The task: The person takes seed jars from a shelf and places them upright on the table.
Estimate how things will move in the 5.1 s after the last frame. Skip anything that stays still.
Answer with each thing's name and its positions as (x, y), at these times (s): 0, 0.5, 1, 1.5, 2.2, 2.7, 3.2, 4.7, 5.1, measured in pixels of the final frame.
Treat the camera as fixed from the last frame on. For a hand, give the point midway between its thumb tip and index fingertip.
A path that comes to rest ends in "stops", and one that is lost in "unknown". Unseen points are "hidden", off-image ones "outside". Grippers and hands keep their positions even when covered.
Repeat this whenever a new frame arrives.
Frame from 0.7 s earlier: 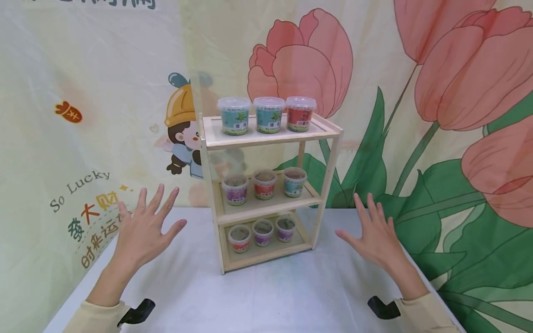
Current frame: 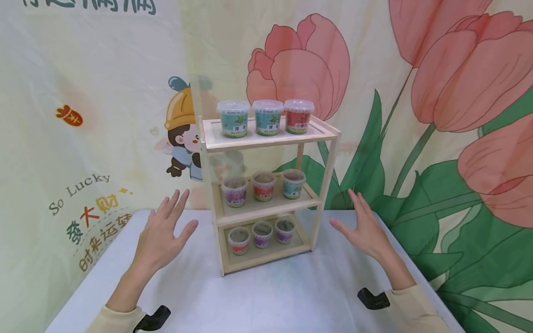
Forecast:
three-tier wooden shelf: (267, 197) (267, 197) (267, 197) (267, 197) (267, 197) (267, 196) (267, 196) (265, 186) (264, 185)
left hand: (190, 207) (197, 207) (201, 210) (205, 214) (211, 217) (211, 217) (211, 216) (207, 199) (206, 196)
right hand: (340, 205) (335, 199) (328, 197) (325, 198) (321, 199) (320, 200) (320, 199) (316, 203) (315, 203)

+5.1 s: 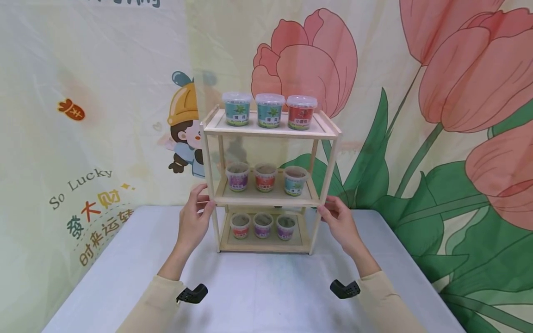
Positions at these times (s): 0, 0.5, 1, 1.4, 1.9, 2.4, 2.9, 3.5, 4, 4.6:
right hand: (319, 202) (318, 203) (328, 193) (349, 138) (294, 101) (244, 107) (235, 104) (228, 106) (224, 106) (220, 105)

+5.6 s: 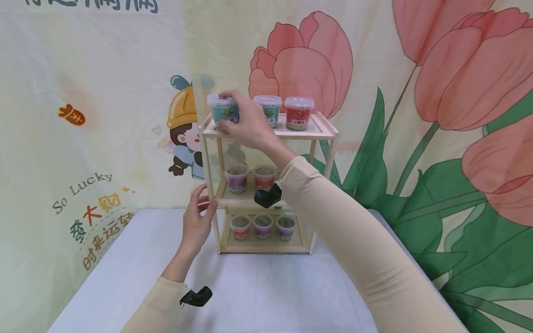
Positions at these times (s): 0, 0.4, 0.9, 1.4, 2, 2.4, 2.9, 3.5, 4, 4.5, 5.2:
teal-labeled seed jar: (224, 111) (231, 114) (245, 122) (254, 137) (258, 172) (257, 185) (252, 206) (247, 227) (244, 242) (239, 249) (236, 256)
right hand: (216, 108) (223, 112) (238, 123) (248, 138) (252, 174) (251, 187) (245, 208) (241, 230) (238, 245) (232, 253) (229, 260)

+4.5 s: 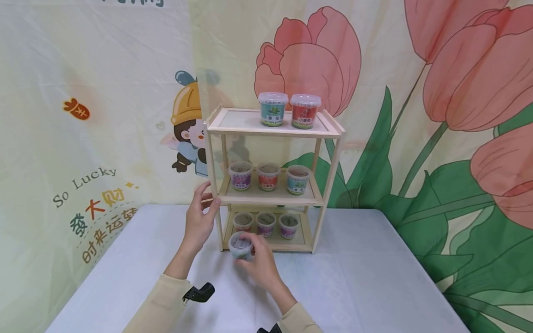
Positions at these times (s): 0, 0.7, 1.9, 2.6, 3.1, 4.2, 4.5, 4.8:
teal-labeled seed jar: (242, 247) (238, 254) (238, 258) stops
right hand: (235, 251) (232, 258) (233, 261) (233, 261) (235, 261) (268, 180) (275, 153) (276, 126)

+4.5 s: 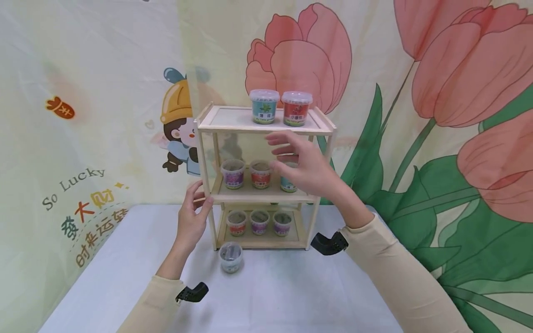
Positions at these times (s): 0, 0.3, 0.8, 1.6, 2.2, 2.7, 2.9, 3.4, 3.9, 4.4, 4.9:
right hand: (267, 151) (268, 124) (267, 111) (256, 103) (253, 104) (254, 105) (254, 104) (253, 105) (253, 108) stops

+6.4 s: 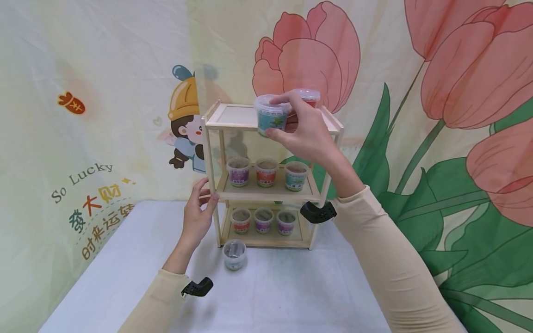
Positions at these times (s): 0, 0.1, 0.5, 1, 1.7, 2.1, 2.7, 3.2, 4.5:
teal-labeled seed jar: (272, 116) (273, 116) (271, 135) (274, 149) (271, 176) (269, 185) (269, 205) (266, 220) (262, 245)
right hand: (268, 118) (269, 119) (269, 136) (271, 152) (267, 179) (265, 189) (265, 209) (262, 224) (257, 250)

